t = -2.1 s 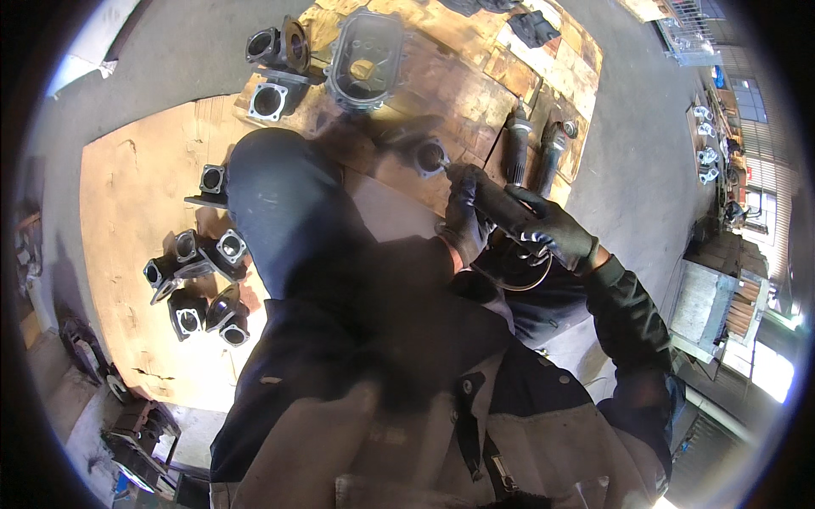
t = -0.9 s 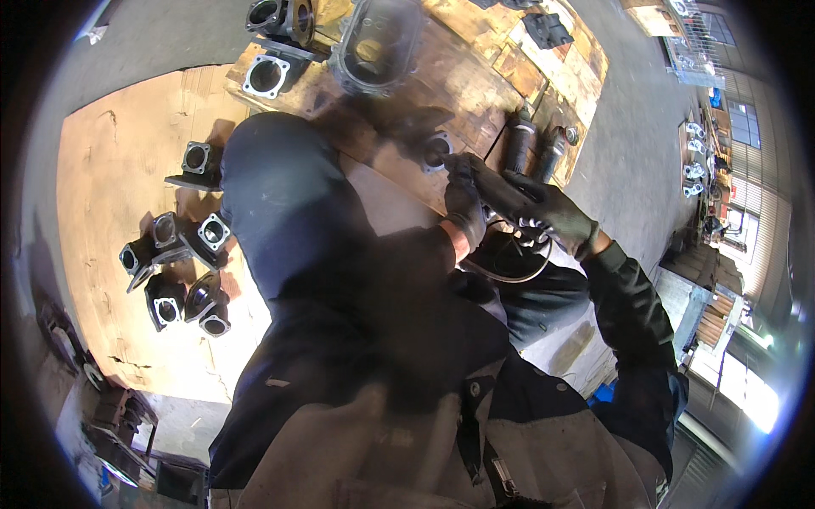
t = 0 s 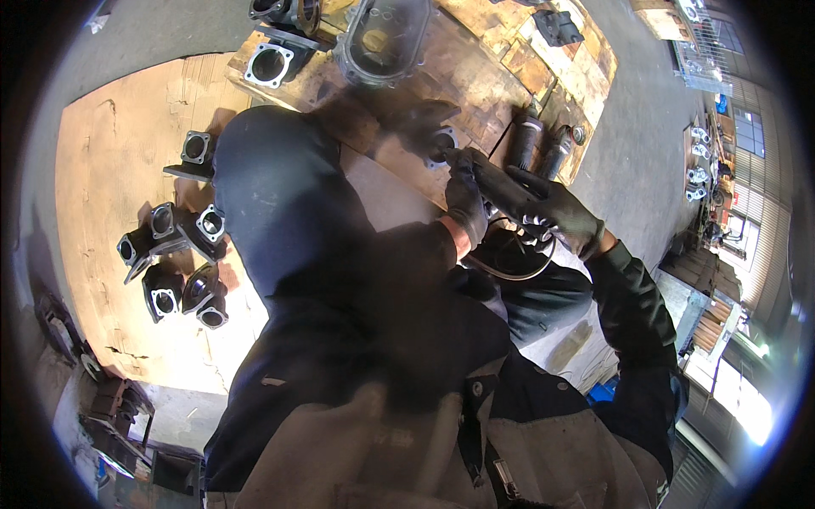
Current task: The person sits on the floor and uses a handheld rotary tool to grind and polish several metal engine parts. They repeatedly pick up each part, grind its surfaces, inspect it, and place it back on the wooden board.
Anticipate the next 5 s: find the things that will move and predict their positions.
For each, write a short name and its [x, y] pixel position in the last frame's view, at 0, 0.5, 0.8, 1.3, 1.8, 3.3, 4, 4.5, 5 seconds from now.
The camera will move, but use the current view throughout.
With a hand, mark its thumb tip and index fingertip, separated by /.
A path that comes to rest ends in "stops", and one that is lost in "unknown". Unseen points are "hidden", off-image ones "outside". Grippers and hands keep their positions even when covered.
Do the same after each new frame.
dark straight rotary grinder: [500, 188] [502, 190] [497, 187] [504, 192] [503, 193] [527, 146] stops
flanged metal elbow pipe: [430, 137] [430, 137] [430, 137] [430, 137] [430, 137] [434, 137] [443, 142] [508, 54] [143, 126]
left hand: [468, 155]/[484, 155] [467, 158]/[484, 162] [465, 155]/[481, 157] [468, 160]/[486, 163] [466, 160]/[486, 168] [485, 148]/[472, 123] [460, 104]/[454, 97] outside [151, 125]/[145, 96]
right hand: [526, 213]/[509, 178] [525, 215]/[510, 180] [520, 209]/[507, 175] [526, 217]/[512, 180] [525, 219]/[513, 181] [476, 161]/[476, 156] [490, 159]/[497, 149] [449, 215]/[452, 201] [468, 236]/[468, 222]

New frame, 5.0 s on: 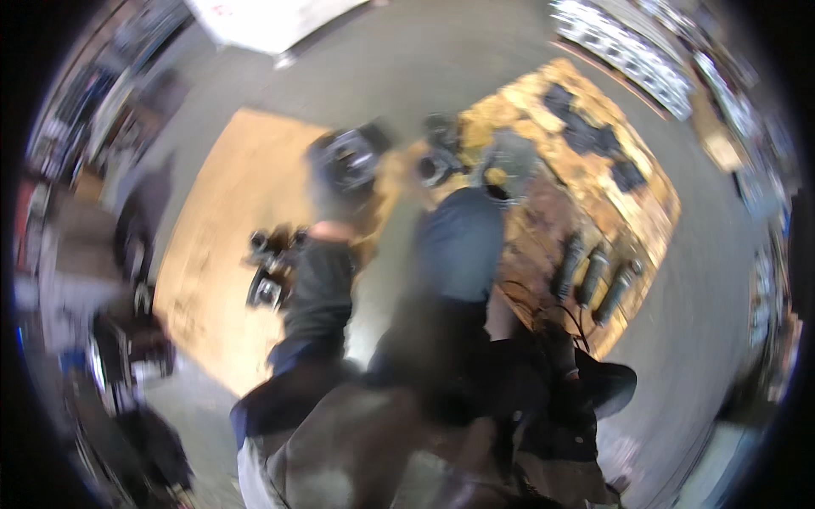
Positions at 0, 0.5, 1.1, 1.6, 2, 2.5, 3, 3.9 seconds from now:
flanged metal elbow pipe: [353, 158] [277, 207] [302, 202] stops
large oval gray metal housing: [504, 167] [504, 167] [504, 167] [505, 168] [531, 217] [538, 205] stops
left hand: [367, 159]/[362, 142] [293, 222]/[277, 203] [307, 164]/[294, 161] [521, 144]/[519, 131] [596, 164]/[605, 102] [681, 326]/[741, 237] [686, 230]/[704, 136] [522, 212]/[522, 192]
right hand: [535, 334]/[538, 325] [539, 336]/[541, 324] [521, 286]/[532, 270] [499, 195]/[505, 193] [513, 263]/[512, 260] [529, 301]/[528, 295] [517, 309]/[516, 302] [628, 198]/[632, 201]

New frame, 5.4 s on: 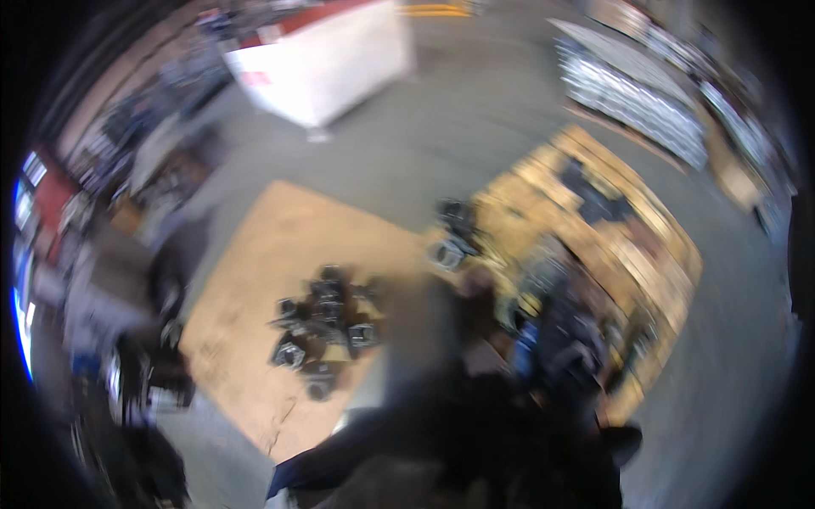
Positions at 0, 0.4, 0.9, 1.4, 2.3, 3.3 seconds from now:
dark casting with round flange: [569, 341] [553, 315] [526, 332] [554, 370] [545, 293] [538, 309]
left hand: [550, 335]/[555, 317] [567, 318]/[576, 299] [549, 345]/[560, 326] [545, 363]/[560, 348] [510, 342]/[511, 333] [508, 351]/[505, 336]
right hand: [542, 384]/[546, 367] [562, 417]/[568, 405] [569, 410]/[586, 393] [517, 392]/[545, 349] [525, 316]/[529, 305] [608, 374]/[617, 386]

